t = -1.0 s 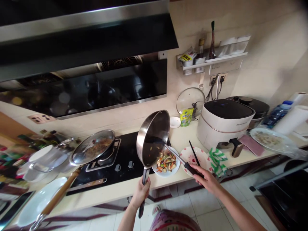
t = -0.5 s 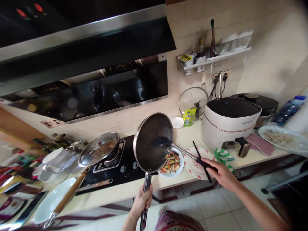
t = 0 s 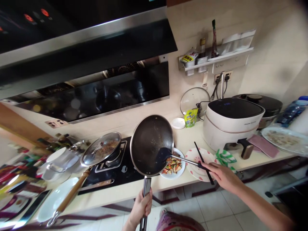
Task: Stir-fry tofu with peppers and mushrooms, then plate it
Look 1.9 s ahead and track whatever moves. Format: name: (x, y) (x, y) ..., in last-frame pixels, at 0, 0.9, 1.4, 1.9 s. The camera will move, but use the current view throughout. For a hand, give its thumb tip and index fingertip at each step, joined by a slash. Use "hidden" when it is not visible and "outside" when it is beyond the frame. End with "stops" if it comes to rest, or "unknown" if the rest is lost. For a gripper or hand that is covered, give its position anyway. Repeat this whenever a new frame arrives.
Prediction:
dark frying pan with black handle: (152, 146) (154, 146) (158, 147) (141, 144)
black spatula with steel shaft: (183, 160) (182, 160) (194, 160) hidden
left hand: (152, 191)/(151, 194) (154, 191)/(152, 195) (152, 192)/(150, 194) (143, 191)/(142, 194)
right hand: (212, 170)/(201, 164) (213, 169)/(201, 163) (226, 172)/(214, 163) unknown

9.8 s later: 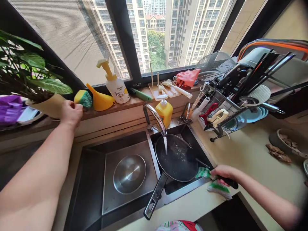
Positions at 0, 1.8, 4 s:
black spatula with steel shaft: (208, 167) hidden (191, 159)
yellow and green sponge: (83, 98) hidden (175, 148)
left hand: (81, 108)/(77, 105) (164, 202)/(157, 199) (165, 193)/(164, 196)

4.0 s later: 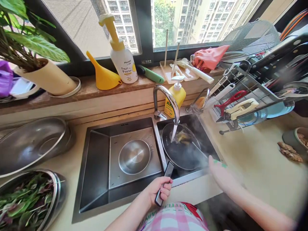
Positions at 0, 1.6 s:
dark frying pan with black handle: (181, 147) (190, 147)
black spatula with steel shaft: (198, 150) (211, 163)
yellow and green sponge: (182, 137) (196, 154)
right hand: (216, 171)/(210, 159) (238, 185)/(225, 171)

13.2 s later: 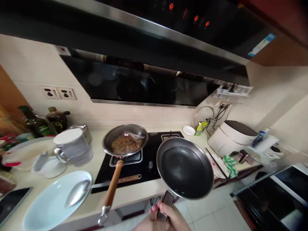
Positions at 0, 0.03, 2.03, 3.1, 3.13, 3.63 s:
dark frying pan with black handle: (184, 167) (184, 164) (184, 136) stops
right hand: (162, 205)/(160, 204) (165, 199)/(162, 199) (205, 169)/(203, 170) unknown

